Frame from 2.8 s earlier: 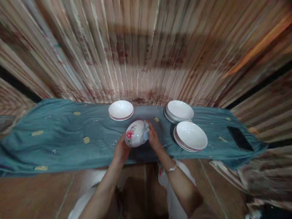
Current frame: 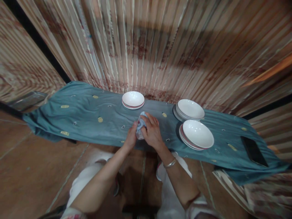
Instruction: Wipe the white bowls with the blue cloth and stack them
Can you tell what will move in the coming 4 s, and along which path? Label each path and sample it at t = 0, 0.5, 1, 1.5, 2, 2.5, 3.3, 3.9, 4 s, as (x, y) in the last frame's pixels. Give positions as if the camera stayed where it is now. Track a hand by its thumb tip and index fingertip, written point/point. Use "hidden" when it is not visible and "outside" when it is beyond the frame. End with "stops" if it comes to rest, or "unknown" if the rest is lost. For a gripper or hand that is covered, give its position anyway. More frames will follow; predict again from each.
light blue cloth: (141, 122) (149, 117) (154, 119) (153, 123) (154, 123) (151, 126) (144, 133) (137, 125) (137, 125)
right hand: (143, 126)/(140, 117) (150, 118)/(146, 114) (154, 120)/(150, 118) (154, 122)/(149, 122) (156, 123)/(151, 123) (153, 128)/(153, 122) (143, 140)/(144, 128) (137, 127)/(137, 120) (137, 125)/(137, 120)

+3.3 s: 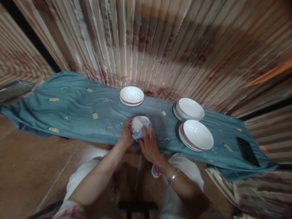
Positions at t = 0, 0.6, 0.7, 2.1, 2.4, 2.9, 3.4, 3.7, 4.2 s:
light blue cloth: (142, 132) (135, 123) (135, 123) hidden (146, 132) (140, 136) (132, 129) (129, 126) (139, 113)
right hand: (141, 139)/(142, 126) (135, 126)/(135, 118) (135, 123)/(135, 117) unknown

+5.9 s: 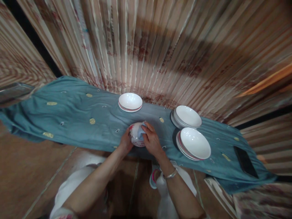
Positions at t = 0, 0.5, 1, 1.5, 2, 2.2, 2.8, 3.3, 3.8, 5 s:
light blue cloth: (142, 131) (148, 133) (148, 131) (144, 130) (149, 133) (150, 131) (145, 129) (148, 131) (150, 130) (146, 133)
right hand: (144, 134)/(139, 127) (152, 135)/(146, 134) (151, 134)/(144, 128) (147, 135)/(139, 129) (153, 134)/(146, 134) (153, 133)/(147, 131) (148, 134)/(141, 128) (152, 134)/(145, 134) (153, 133)/(147, 130) (149, 135)/(142, 135)

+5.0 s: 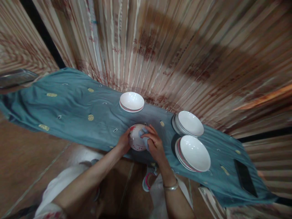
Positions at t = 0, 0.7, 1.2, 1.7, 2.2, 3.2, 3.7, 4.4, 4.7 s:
light blue cloth: (145, 137) (141, 129) (147, 133) (148, 145) (138, 147) (153, 131) (137, 123) (150, 130) (152, 133)
right hand: (148, 139)/(140, 138) (143, 128)/(138, 125) (151, 130)/(147, 127) (152, 139)/(149, 138) (147, 144)/(142, 138) (161, 131)/(159, 122) (134, 130)/(130, 128) (151, 131)/(147, 129) (149, 138)/(148, 132)

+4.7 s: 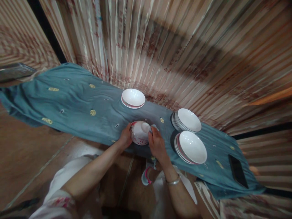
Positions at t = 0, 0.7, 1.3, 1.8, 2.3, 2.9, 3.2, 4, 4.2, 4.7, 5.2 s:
white bowl with red flowers: (141, 133) (141, 132) (146, 128) (149, 126) (152, 131) stops
light blue cloth: (153, 128) (139, 136) (151, 133) (165, 125) (160, 124) (155, 123) (149, 119) (143, 134) (145, 138) (157, 141) (163, 135)
left hand: (131, 123)/(137, 124) (131, 124)/(138, 124) (148, 127)/(147, 124) (146, 138)/(152, 137) (146, 139)/(145, 122) (150, 143)/(142, 123) (151, 143)/(145, 123) (150, 142)/(146, 126) (152, 142)/(147, 124) (151, 143)/(145, 124) (150, 143)/(145, 123)
right hand: (150, 133)/(148, 127) (134, 147)/(128, 140) (154, 135)/(147, 131) (165, 128)/(166, 120) unknown

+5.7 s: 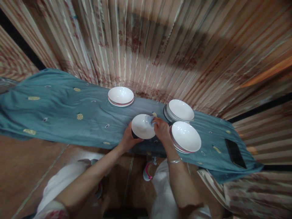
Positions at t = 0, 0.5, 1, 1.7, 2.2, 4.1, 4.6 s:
white bowl with red flowers: (144, 127) (144, 127) (144, 128) (145, 126) (144, 126) (189, 133) hidden
light blue cloth: (153, 122) (147, 115) (139, 115) (132, 126) (139, 138) (199, 159) (194, 157)
left hand: (144, 139)/(136, 120) (144, 139)/(136, 121) (144, 139)/(136, 120) (140, 138)/(137, 125) (143, 137)/(137, 121) (185, 147)/(178, 121) unknown
right hand: (156, 124)/(150, 123) (150, 120)/(145, 115) (141, 121)/(134, 115) (138, 133)/(128, 130) (145, 141)/(138, 144) (208, 156)/(200, 139) (201, 153)/(194, 140)

